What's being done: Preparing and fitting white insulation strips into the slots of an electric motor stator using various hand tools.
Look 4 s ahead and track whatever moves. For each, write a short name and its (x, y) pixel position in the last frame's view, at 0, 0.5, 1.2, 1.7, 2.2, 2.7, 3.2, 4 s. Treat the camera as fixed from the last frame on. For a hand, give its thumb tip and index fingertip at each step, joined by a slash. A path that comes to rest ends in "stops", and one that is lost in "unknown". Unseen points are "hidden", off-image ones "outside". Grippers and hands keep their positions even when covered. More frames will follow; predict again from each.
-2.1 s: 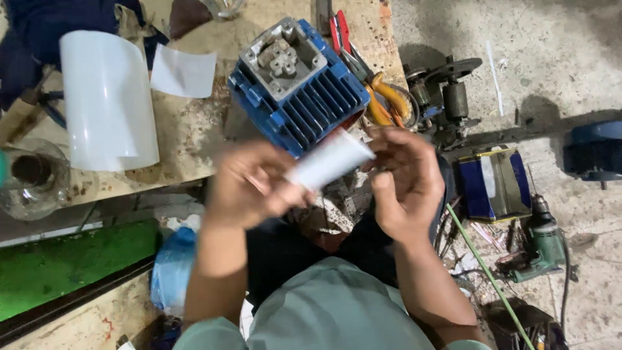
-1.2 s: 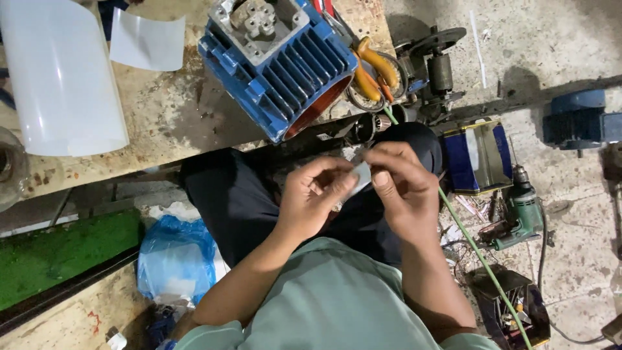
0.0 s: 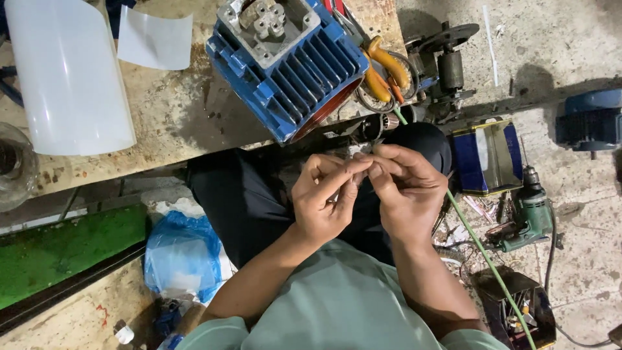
small white insulation strip: (358, 169) (363, 166) (365, 164) (373, 191) (367, 167) (369, 173) (373, 174) (348, 177)
left hand: (354, 171)/(364, 158) (362, 165)/(364, 149) (362, 160)/(360, 150) (364, 180)/(374, 182) (361, 171)/(367, 159) (360, 174)/(372, 160) (359, 176)/(372, 163) (341, 171)/(344, 151)
right hand: (368, 164)/(379, 147) (386, 163)/(386, 151) (384, 177)/(387, 167) (377, 194)/(378, 186) (373, 159)/(377, 156) (380, 167)/(390, 158) (390, 168)/(392, 153) (386, 163)/(387, 147)

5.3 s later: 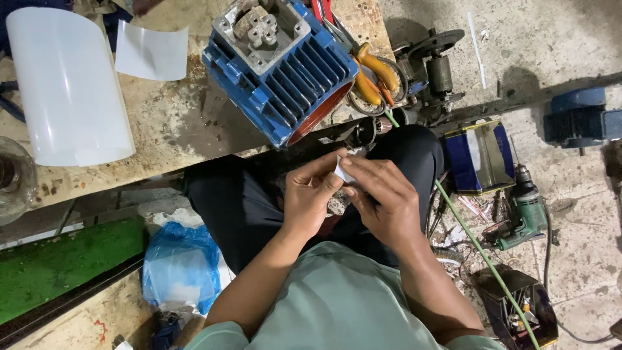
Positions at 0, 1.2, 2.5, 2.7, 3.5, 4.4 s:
small white insulation strip: (344, 171) (345, 178) (346, 171) (341, 174) (348, 191) (334, 182)
left hand: (343, 174)/(341, 149) (327, 172)/(333, 159) (353, 178)/(355, 163) (345, 180)/(350, 162) (348, 192)/(350, 180) (327, 182)/(338, 171)
right hand: (343, 180)/(340, 161) (332, 187)/(333, 177) (349, 192)/(340, 172) (347, 192)/(335, 174) (357, 201)/(377, 191) (352, 199)/(363, 191)

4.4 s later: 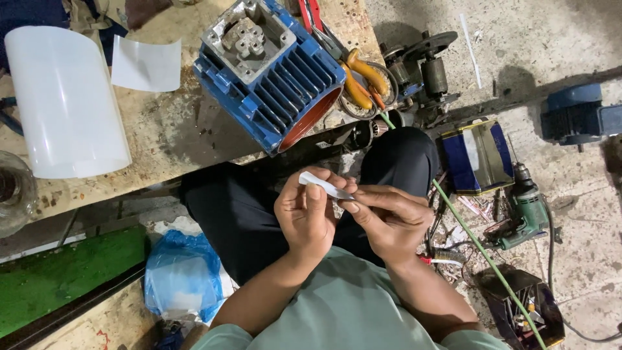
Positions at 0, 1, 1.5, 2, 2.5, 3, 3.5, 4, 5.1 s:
small white insulation strip: (326, 186) (335, 185) (334, 194) (342, 192) (346, 192) (349, 194) (339, 197) (337, 194) (329, 184)
left hand: (319, 186)/(330, 175) (320, 171)/(337, 169) (313, 172)/(334, 178) (332, 172)/(354, 186) (362, 190)/(366, 183) (369, 191)/(376, 177) (348, 187)/(356, 186) (349, 187)/(354, 185) (345, 179)/(346, 170)
right hand: (344, 203)/(355, 194) (337, 197)/(359, 184) (341, 199)/(349, 191) (343, 204)/(348, 193) (353, 200)/(348, 180) (347, 198)/(349, 181) (336, 203)/(338, 190) (332, 199)/(333, 187) (332, 198)/(336, 184)

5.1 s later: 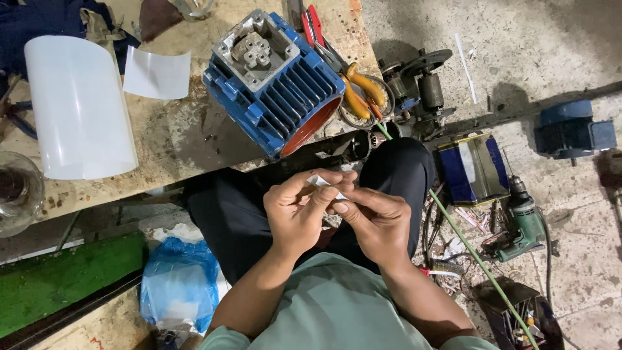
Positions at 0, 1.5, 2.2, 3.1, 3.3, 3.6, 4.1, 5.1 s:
small white insulation strip: (328, 188) (347, 195) (338, 191) (331, 207) (331, 209) (332, 208) (350, 203) (355, 207)
left hand: (344, 182)/(345, 174) (354, 186)/(360, 178) (331, 174)/(343, 161) (326, 173)/(316, 194) (322, 171)/(318, 196) (308, 170)/(321, 193) (356, 204)/(349, 190) (359, 212)/(367, 206)
right hand: (331, 201)/(335, 188) (339, 203)/(345, 194) (342, 200)/(349, 200) (335, 222)/(354, 230) (331, 222)/(351, 236) (336, 223)/(351, 239) (380, 196)/(351, 214) (351, 207)/(356, 220)

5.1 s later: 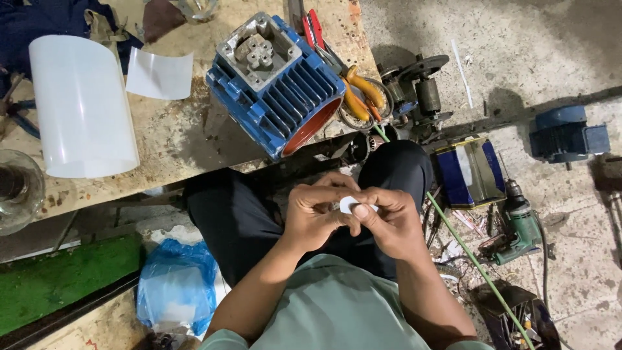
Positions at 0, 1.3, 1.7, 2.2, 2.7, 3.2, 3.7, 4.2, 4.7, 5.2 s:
small white insulation strip: (354, 205) (361, 98) (311, 54) (346, 25) (284, 41) (220, 44) (371, 51) (357, 61) (363, 49) (313, 57)
blue finned motor stator: (275, 87) (275, 87) (275, 87) (275, 88) (226, 78) (174, 80) (169, 82) stops
small square white insulation sheet: (159, 74) (159, 74) (159, 74) (159, 74) (159, 74) (94, 14) (109, 1) stops
yellow-handled pliers: (355, 88) (355, 88) (355, 88) (355, 88) (355, 88) (355, 88) (340, 72) (350, 70) (352, 53) (295, 60)
red utility knife: (314, 31) (314, 31) (314, 31) (314, 31) (314, 31) (314, 31) (314, 31) (318, 25) (286, 46) (238, 57)
scissors with orange-wrapped handles: (374, 111) (374, 111) (374, 111) (374, 111) (374, 111) (374, 111) (354, 110) (348, 106) (371, 79) (315, 75)
left hand: (359, 209)/(366, 203) (305, 235)/(298, 226) (301, 176)/(303, 178) (303, 173)/(266, 155) (239, 117)/(177, 67) (174, 117)/(118, 83) (277, 137)/(287, 139) (329, 62)/(312, 14) (297, 83)/(290, 65) (285, 110)/(269, 73)
right hand: (350, 205)/(355, 218) (361, 114)/(347, 123) (326, 82)/(314, 90) (339, 42)/(328, 38) (277, 54)/(271, 50) (215, 62)/(212, 69) (348, 79)/(368, 46) (347, 95)/(364, 54) (351, 72)/(365, 38) (306, 84)/(311, 48)

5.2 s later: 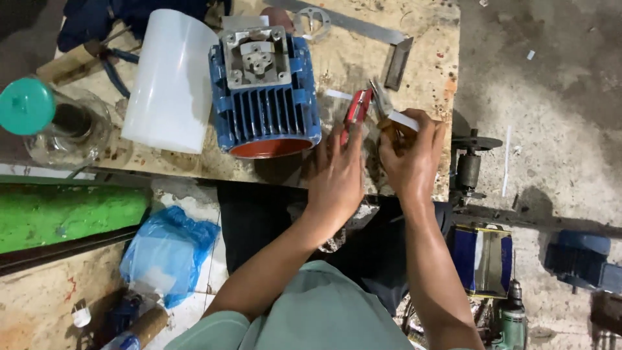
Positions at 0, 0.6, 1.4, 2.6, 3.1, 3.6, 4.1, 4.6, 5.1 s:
small white insulation strip: (403, 120) (335, 224) (336, 100) (411, 52) (404, 36) (371, 9) hidden hidden hidden
blue finned motor stator: (264, 92) (264, 92) (265, 92) (226, 61) stops
large curled white insulation sheet: (168, 82) (168, 82) (168, 82) (168, 82) (168, 82) (15, 40) (393, 98) (426, 148) (465, 138)
yellow-handled pliers: (391, 122) (299, 221) (185, 140) stops
left hand: (360, 160)/(360, 121) (317, 230)/(292, 187) (240, 158)/(211, 108) (335, 163)/(345, 150) (142, 110)/(40, 76) outside (321, 173)/(315, 149) (410, 230)/(355, 166) (328, 156)/(325, 140)
right hand: (384, 139)/(406, 112) (348, 227)/(340, 215) (336, 112)/(323, 108) (401, 64)/(428, 50) (408, 51)/(399, 41) (373, 20)/(369, 27) (463, 154)/(462, 141) (501, 190)/(523, 185) (562, 198)/(545, 185)

